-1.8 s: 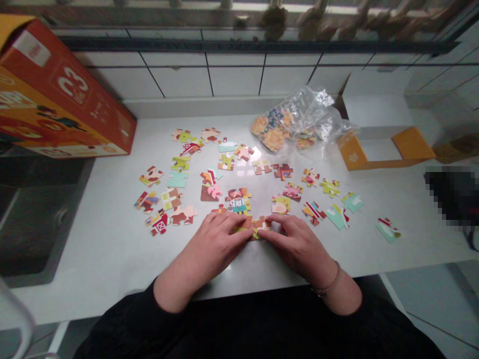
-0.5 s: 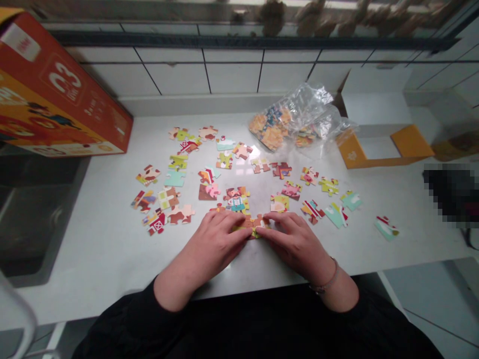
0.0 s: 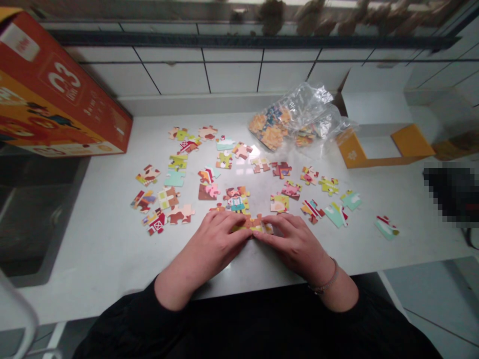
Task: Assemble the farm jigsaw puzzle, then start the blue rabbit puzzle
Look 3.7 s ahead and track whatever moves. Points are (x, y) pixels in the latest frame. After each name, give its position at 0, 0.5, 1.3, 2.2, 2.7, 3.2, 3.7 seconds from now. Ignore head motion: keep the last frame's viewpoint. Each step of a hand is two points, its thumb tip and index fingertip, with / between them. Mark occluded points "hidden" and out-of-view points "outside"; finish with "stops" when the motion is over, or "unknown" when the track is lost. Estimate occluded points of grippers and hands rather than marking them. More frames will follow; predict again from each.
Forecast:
left hand: (244, 238)/(251, 233) (245, 239)/(255, 229) (248, 248)/(254, 242) (251, 248)/(248, 244) unknown
right hand: (271, 237)/(253, 233) (267, 239)/(257, 231) (293, 226)/(285, 218) (294, 175)/(290, 168) (289, 165)/(286, 164) stops

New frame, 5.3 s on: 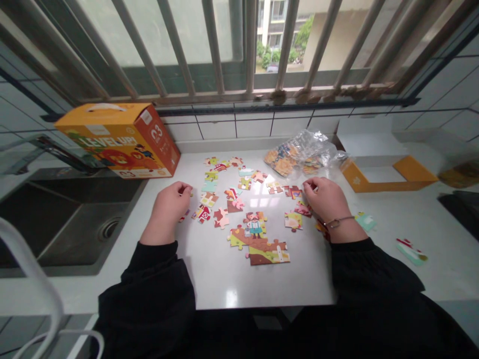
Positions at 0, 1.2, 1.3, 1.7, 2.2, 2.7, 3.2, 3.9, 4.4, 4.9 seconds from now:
reddish-brown puzzle piece with pink and blue detail: (293, 191) (292, 191) (293, 191) (294, 192) (291, 189) (287, 198) (289, 201) (294, 193) (294, 190) (293, 189)
right hand: (306, 185)/(304, 188) (294, 194)/(298, 189) (294, 195)/(298, 191) (291, 196)/(301, 191) (293, 193)/(298, 186) (285, 193)/(285, 188) (284, 195)/(286, 195) (293, 187)/(291, 186) (296, 190)/(296, 188) (293, 227)/(290, 213)

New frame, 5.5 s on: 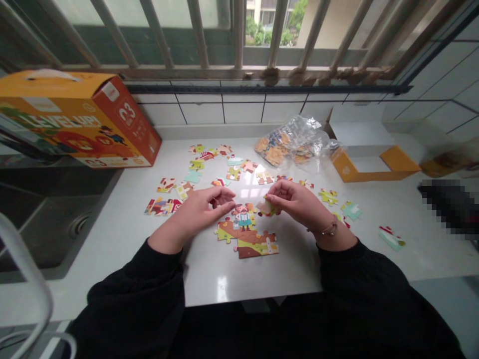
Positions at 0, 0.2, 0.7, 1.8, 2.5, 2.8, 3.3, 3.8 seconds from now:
reddish-brown puzzle piece with pink and blue detail: (282, 178) (282, 178) (282, 178) (282, 178) (285, 182) (280, 180) (271, 185) (285, 176)
green puzzle piece with sheep: (268, 207) (254, 210) (222, 214) (208, 233) (219, 234) (222, 232) stops
joined puzzle section with farmer: (245, 232) (245, 232) (245, 232) (245, 232) (255, 232) stops
left hand: (236, 205)/(234, 203) (251, 214)/(247, 210) (231, 205)/(236, 205) (214, 227)/(209, 226) (231, 228)/(224, 226) (227, 218)/(227, 218) (214, 195)/(211, 190) (184, 174)/(181, 170)
right hand: (264, 199)/(269, 200) (255, 201)/(263, 202) (256, 201)/(261, 204) (258, 198)/(265, 203) (281, 186)/(290, 180) (276, 185)/(283, 177) (270, 192)/(276, 182) (281, 182)/(289, 173)

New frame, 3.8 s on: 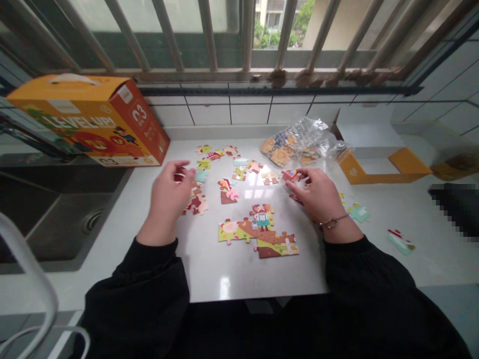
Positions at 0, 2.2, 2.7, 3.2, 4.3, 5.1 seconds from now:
red barn door puzzle piece: (183, 207) (183, 207) (183, 207) (183, 207) (183, 207) (195, 202)
mint puzzle piece with red roof edge: (400, 241) (400, 241) (400, 241) (398, 236) (390, 231) (390, 230)
left hand: (191, 174)/(189, 169) (145, 167)/(146, 170) (155, 163)/(151, 170) unknown

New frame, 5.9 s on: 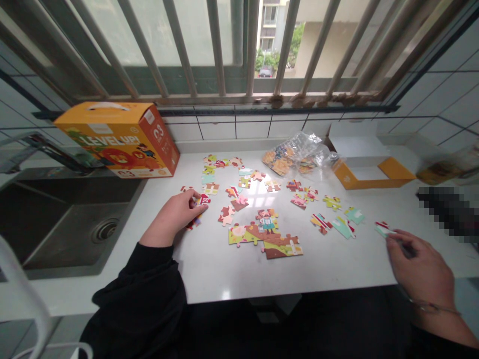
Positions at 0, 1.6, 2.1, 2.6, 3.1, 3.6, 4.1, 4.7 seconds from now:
reddish-brown puzzle piece with pink and blue detail: (295, 185) hidden (292, 185) (277, 193) (282, 194) (277, 192) (239, 213) (237, 216)
brown puzzle piece with pink pig: (237, 199) (237, 199) (231, 191) (229, 188) stops
left hand: (206, 207)/(200, 202) (211, 198)/(209, 198) (224, 200)/(228, 200) (235, 211)/(232, 210) (223, 200)/(223, 204) (227, 210)/(228, 212) (223, 212)/(227, 214) (228, 214)/(226, 218)
right hand: (391, 241)/(389, 239) (287, 185)/(296, 182) (290, 190)/(294, 179) (276, 198)/(278, 187) (279, 202)/(282, 194) (273, 194)/(278, 191) (243, 215)/(244, 210) (243, 218)/(242, 216)

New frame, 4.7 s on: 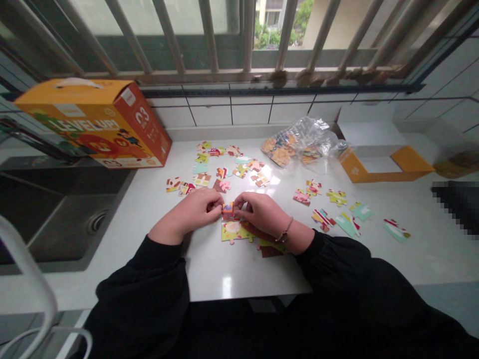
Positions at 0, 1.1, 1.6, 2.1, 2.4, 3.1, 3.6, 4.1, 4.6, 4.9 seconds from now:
reddish-brown puzzle piece with pink and blue detail: (231, 211) (243, 210) stops
left hand: (220, 209)/(219, 213) (220, 209)/(219, 213) (221, 208)/(219, 212) (221, 208)/(219, 212) (221, 208)/(219, 213) (213, 199)/(212, 201) (209, 199)/(199, 204) (177, 173)/(181, 190) (193, 213)/(177, 210) (190, 222)/(179, 212)
right hand: (237, 213)/(236, 210) (253, 206)/(251, 207) (253, 207)/(252, 208) (254, 210)/(252, 211) (252, 215)/(250, 212) (261, 195)/(260, 197) (302, 164)/(302, 170) stops

